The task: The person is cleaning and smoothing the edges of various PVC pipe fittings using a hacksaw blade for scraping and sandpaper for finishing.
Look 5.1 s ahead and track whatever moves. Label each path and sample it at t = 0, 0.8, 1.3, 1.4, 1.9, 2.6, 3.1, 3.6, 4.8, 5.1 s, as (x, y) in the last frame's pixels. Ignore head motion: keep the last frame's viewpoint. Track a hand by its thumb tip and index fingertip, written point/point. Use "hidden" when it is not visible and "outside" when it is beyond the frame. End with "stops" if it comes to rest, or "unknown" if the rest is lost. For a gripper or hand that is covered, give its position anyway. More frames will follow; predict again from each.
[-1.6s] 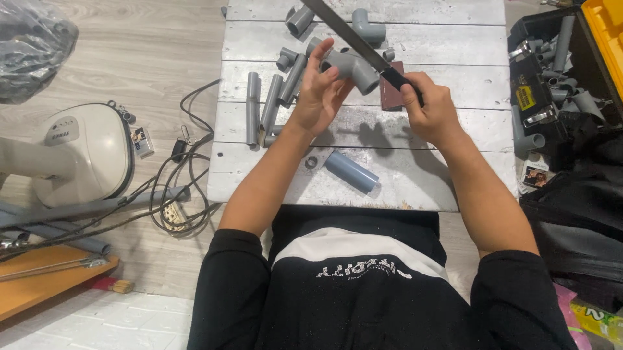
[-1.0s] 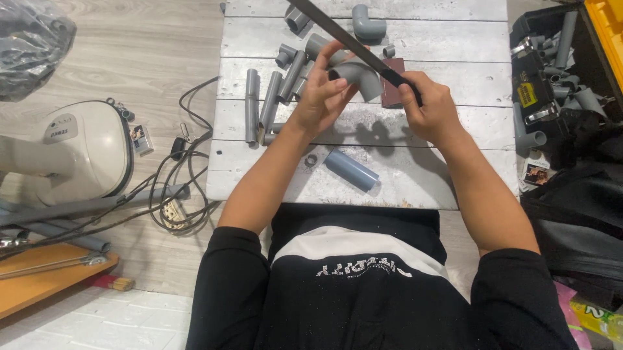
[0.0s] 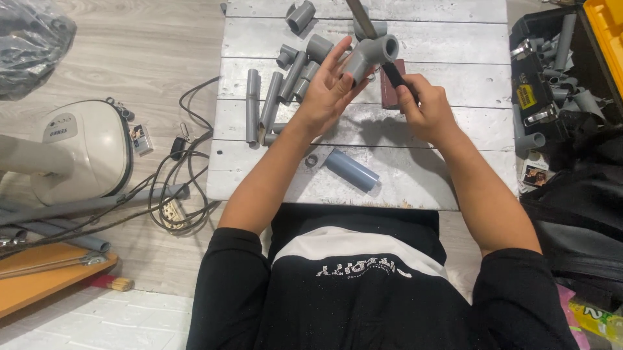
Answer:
grey PVC elbow fitting assembly: (370, 56) (373, 58) (374, 57) (372, 58) (355, 60) (336, 60) (366, 81) (372, 67) (352, 77) (345, 78)
hacksaw blade with black handle: (372, 39) (378, 36) (384, 33) (387, 33) (378, 37) (347, 45) (371, 43) (385, 41) (372, 42) (367, 43)
left hand: (349, 79)/(349, 40) (366, 88)/(362, 48) (366, 91)/(363, 51) (365, 92)/(362, 50) (348, 87)/(360, 55) (361, 75)/(355, 74) (370, 102)/(367, 63) (367, 81)/(356, 58) (339, 69)/(356, 42) (315, 50)/(357, 45)
right hand: (400, 92)/(396, 85) (401, 89)/(396, 83) (403, 86)/(399, 80) (404, 85)/(401, 78) (402, 89)/(401, 79) (388, 95)/(384, 86) (405, 92)/(399, 73) (411, 88)/(406, 70) (406, 91)/(402, 74) (403, 93)/(398, 76)

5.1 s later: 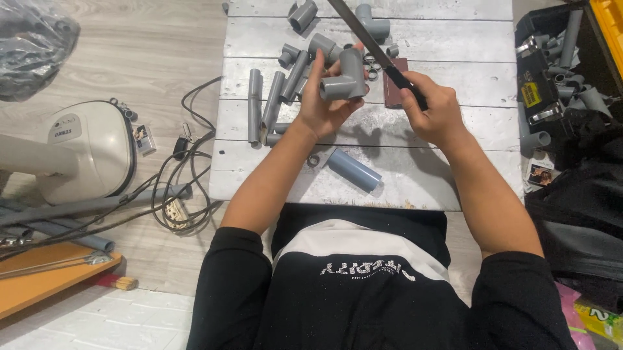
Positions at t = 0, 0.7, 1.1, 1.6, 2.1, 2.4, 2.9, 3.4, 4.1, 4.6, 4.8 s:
grey PVC elbow fitting assembly: (348, 78) (349, 81) (345, 73) (344, 72) (336, 76) (346, 80) (343, 72) (330, 61) (350, 75) (342, 69) (334, 60)
hacksaw blade with black handle: (370, 43) (339, 69) (349, 64) (350, 71) (360, 75) (350, 72) (351, 68) stops
left hand: (317, 51)/(360, 45) (306, 52)/(364, 68) (333, 64)/(346, 65) (324, 60)/(346, 58) (297, 61)/(334, 46) (311, 69)/(352, 58) (301, 60)/(348, 43) (285, 50)/(332, 33) (318, 55)/(356, 52) (316, 51)/(346, 47) (310, 45)/(333, 37)
right hand: (406, 93)/(401, 76) (388, 102)/(385, 89) (403, 96)/(397, 82) (390, 104)/(388, 94) (400, 102)/(395, 88) (386, 106)/(381, 96) stops

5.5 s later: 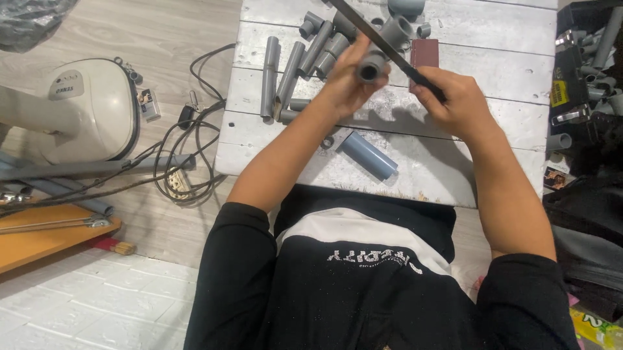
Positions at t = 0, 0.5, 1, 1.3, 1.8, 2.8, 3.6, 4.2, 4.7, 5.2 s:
grey PVC elbow fitting assembly: (383, 49) (370, 41) (388, 62) (388, 66) (387, 57) (399, 55) (395, 43) (351, 20) (409, 51) (348, 16)
hacksaw blade with black handle: (378, 41) (377, 43) (379, 47) (380, 46) (393, 38) (436, 26) (397, 36) (388, 37) (397, 35) (391, 35)
left hand: (363, 32)/(384, 38) (347, 27)/(376, 34) (370, 41)/(390, 60) (378, 44)/(394, 75) (373, 38)/(398, 53) (378, 50)/(387, 54) (393, 61)/(377, 47) (360, 36)/(342, 28) (405, 83)/(392, 56) (338, 22)/(331, 23)
right hand: (416, 91)/(411, 77) (415, 93)/(410, 78) (414, 93)/(409, 77) (411, 93)/(407, 85) (411, 93)/(409, 81) (432, 77)/(435, 62) (419, 82)/(418, 73) (424, 78)/(411, 79) (426, 78)/(419, 89) (425, 78)/(419, 88)

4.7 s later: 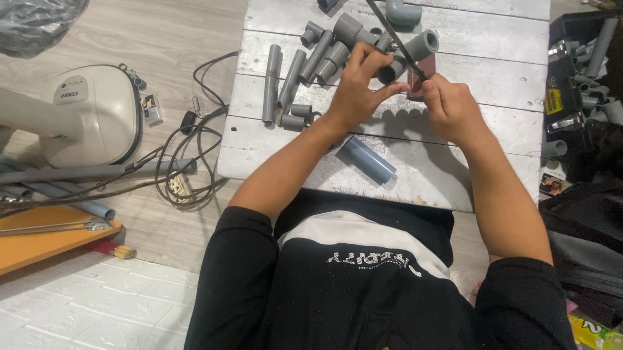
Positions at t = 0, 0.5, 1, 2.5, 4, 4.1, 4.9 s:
grey PVC elbow fitting assembly: (409, 56) (349, 22) (379, 37) (380, 68) (394, 81) (392, 84) (366, 96)
hacksaw blade with black handle: (397, 41) (391, 41) (397, 38) (355, 86) (353, 102) (353, 105) (391, 103)
left hand: (406, 88)/(393, 61) (340, 28)/(333, 29) (371, 44)/(378, 48) (362, 44)/(387, 67) (377, 44)/(397, 79) (380, 50)/(394, 81) (374, 62)/(378, 104)
right hand: (426, 83)/(419, 93) (425, 82)/(419, 93) (430, 78)/(422, 85) (411, 93)/(422, 81) (409, 98)/(420, 66) (411, 98)/(421, 64) (458, 80)/(466, 73)

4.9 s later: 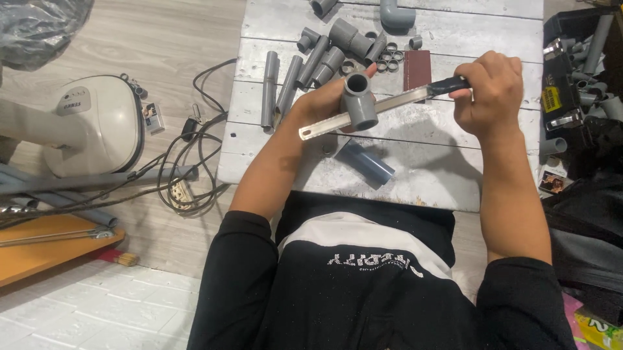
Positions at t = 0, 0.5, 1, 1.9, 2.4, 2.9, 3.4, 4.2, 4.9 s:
grey PVC elbow fitting assembly: (359, 100) (353, 50) (374, 64) (368, 80) (362, 103) (358, 122) (352, 124) stops
hacksaw blade with black handle: (385, 106) (393, 61) (360, 76) (354, 98) (354, 117) (353, 132) (369, 126) (409, 109) (429, 99)
left hand: (366, 67)/(372, 107) (336, 34)/(364, 65) (348, 41)/(383, 76) (350, 49)/(370, 77) (359, 69)/(363, 94) (364, 85)/(360, 118) (363, 86)/(351, 119) (361, 90)/(354, 118) (363, 89)/(344, 124)
right hand: (448, 82)/(457, 76) (459, 64)/(460, 70) (419, 83)/(425, 84) (411, 93)/(425, 83) (404, 103)/(422, 91) (401, 119)/(424, 98) (422, 112)/(446, 93) (474, 85)/(481, 72) (500, 78)/(500, 67)

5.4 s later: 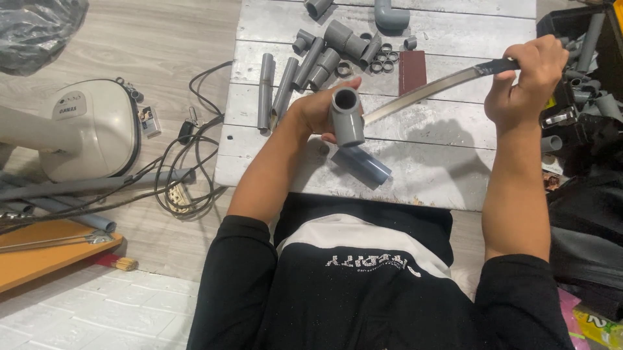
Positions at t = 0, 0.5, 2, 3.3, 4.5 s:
grey PVC elbow fitting assembly: (347, 116) (330, 81) (365, 62) (366, 44) (364, 37)
hacksaw blade with black handle: (433, 87) (418, 61) (361, 79) (477, 23) (375, 51)
left hand: (352, 78)/(355, 125) (304, 50)/(343, 93) (343, 42)/(363, 25) (341, 46)/(372, 49) (341, 47)/(370, 42)
right hand: (505, 71)/(502, 64) (498, 58)/(486, 61) (421, 81)/(424, 77) (461, 57)/(459, 39) (434, 68)/(437, 64)

